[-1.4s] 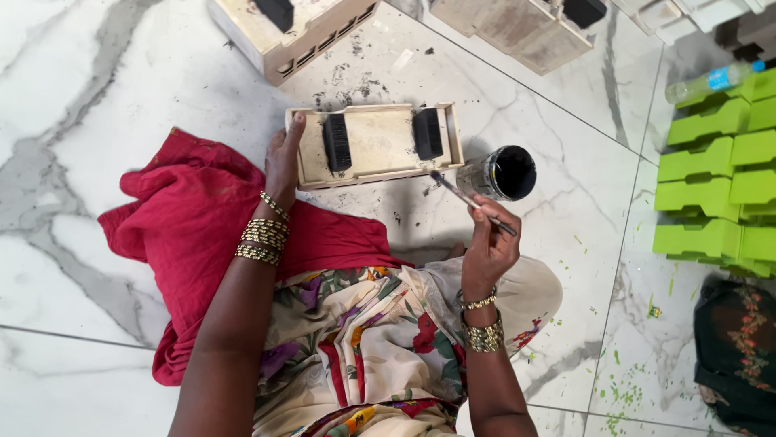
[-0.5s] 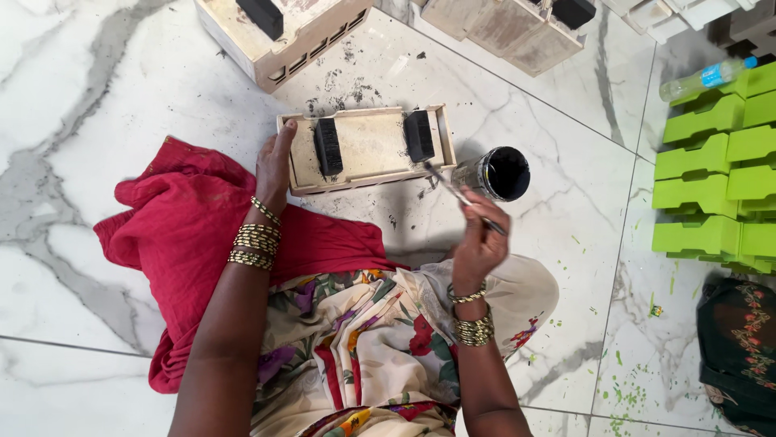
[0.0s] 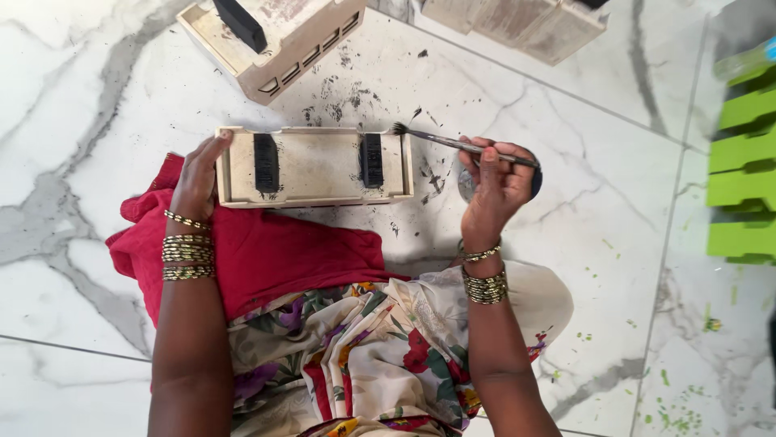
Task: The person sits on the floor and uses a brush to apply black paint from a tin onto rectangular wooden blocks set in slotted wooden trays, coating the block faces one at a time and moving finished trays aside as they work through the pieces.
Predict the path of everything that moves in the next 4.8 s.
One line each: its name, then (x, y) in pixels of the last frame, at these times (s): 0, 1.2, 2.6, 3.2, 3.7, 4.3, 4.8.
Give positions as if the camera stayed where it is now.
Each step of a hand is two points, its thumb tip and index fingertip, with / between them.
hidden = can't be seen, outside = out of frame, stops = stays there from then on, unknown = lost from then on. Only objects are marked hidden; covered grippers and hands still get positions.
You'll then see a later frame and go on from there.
thin paintbrush: (466, 146) (449, 161) (439, 163) (429, 157) (428, 158) (442, 173) (329, 150)
left hand: (224, 156)/(228, 133) (221, 129)/(234, 139) (231, 129)/(240, 135) (234, 129)/(245, 135) (233, 129)/(246, 135) (236, 128)/(248, 135) (239, 122)/(254, 132)
right hand: (490, 149)/(499, 144) (466, 168)/(470, 167) (440, 164)/(446, 163) (430, 156)/(437, 155) (437, 163)/(445, 162) (452, 172)/(462, 170) (345, 154)/(354, 149)

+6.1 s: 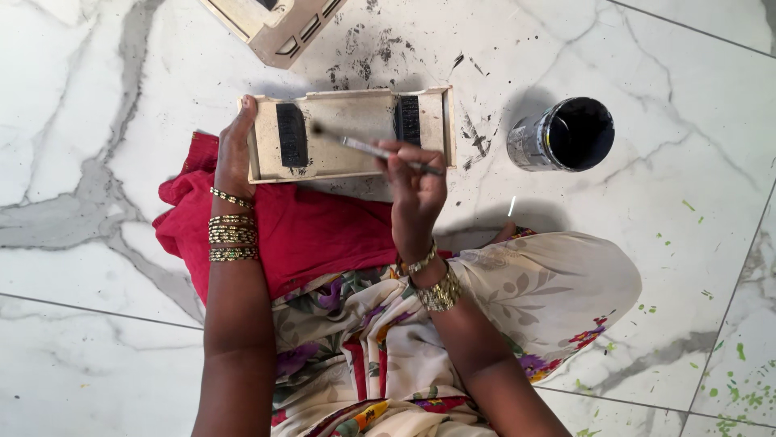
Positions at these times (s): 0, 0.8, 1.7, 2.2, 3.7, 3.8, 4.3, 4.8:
thin paintbrush: (376, 151) (369, 153) (363, 134) (363, 181) (536, 140) (538, 136) (552, 149) (553, 164)
slotted wooden tray with two black blocks: (349, 134) (349, 133) (348, 134) (351, 134) (378, 141) stops
slotted wooden tray with two black blocks: (276, 21) (276, 21) (276, 21) (276, 21) (276, 21) outside (185, 2) (132, 8)
left hand: (244, 97)/(273, 103) (245, 94)/(275, 101) (242, 98)/(275, 105) (247, 97)/(273, 101) (217, 31)/(246, 52) outside/(238, 36) (176, 52)/(191, 68) (261, 117)/(308, 107)
right hand: (394, 159)/(400, 156) (388, 154)/(395, 151) (386, 138)/(391, 137) (379, 181)/(387, 177) (563, 157)/(569, 154) (562, 153)/(570, 151) (579, 169)/(586, 166) (579, 183)/(588, 181)

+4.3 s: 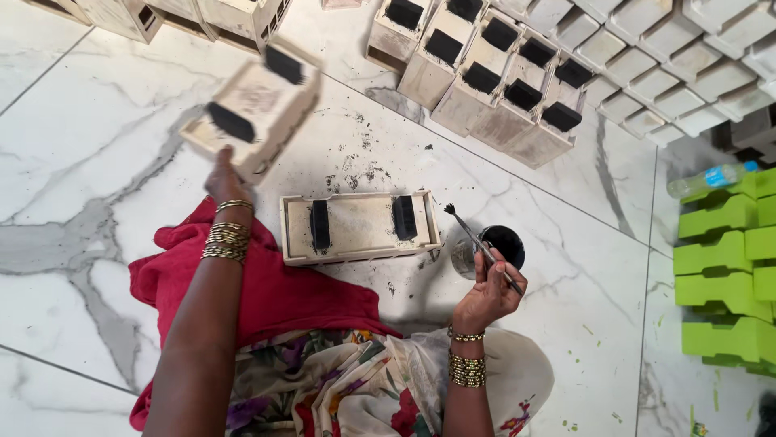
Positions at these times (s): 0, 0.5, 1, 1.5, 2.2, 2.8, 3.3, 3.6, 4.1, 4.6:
thin paintbrush: (484, 249) (485, 259) (538, 290) (521, 279) (420, 221) (409, 227) (406, 229) (411, 221) (425, 226) (407, 218)
slotted wooden tray with two black blocks: (360, 227) (360, 228) (317, 191) (331, 165) stops
slotted wooden tray with two black blocks: (253, 109) (203, 105) stops
left hand: (226, 137)/(230, 150) (276, 190)/(307, 196) (363, 169)/(334, 128) (387, 165)/(346, 114) (378, 147)/(364, 125) stops
right hand: (502, 264)/(507, 264) (502, 274)/(509, 274) (562, 312)/(568, 311) (556, 300)/(560, 296) (432, 223)/(442, 223) (418, 227)/(430, 228) (413, 229)/(424, 230) (426, 222)/(437, 222) (430, 226)/(443, 226) (423, 218)/(432, 219)

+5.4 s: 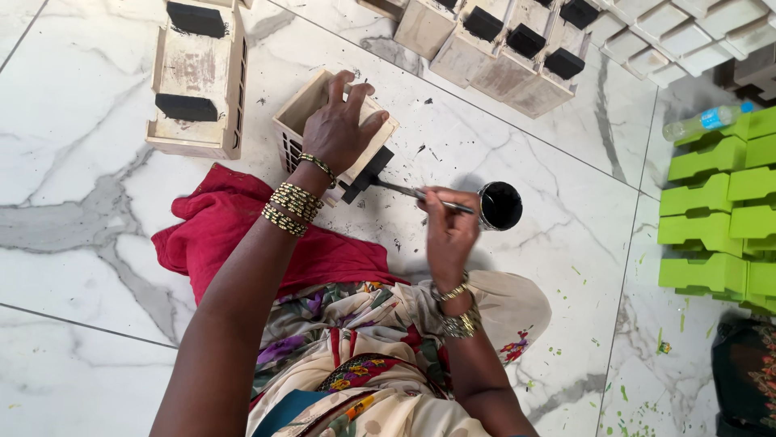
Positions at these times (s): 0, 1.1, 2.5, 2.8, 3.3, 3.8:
thin paintbrush: (422, 195) (424, 187) (437, 160) (439, 162) (443, 164) (435, 160)
right hand: (431, 194)/(441, 194) (432, 183)/(442, 185) (446, 157)/(454, 159) (448, 156)/(456, 158) (450, 158)/(459, 160) (442, 161)/(451, 163)

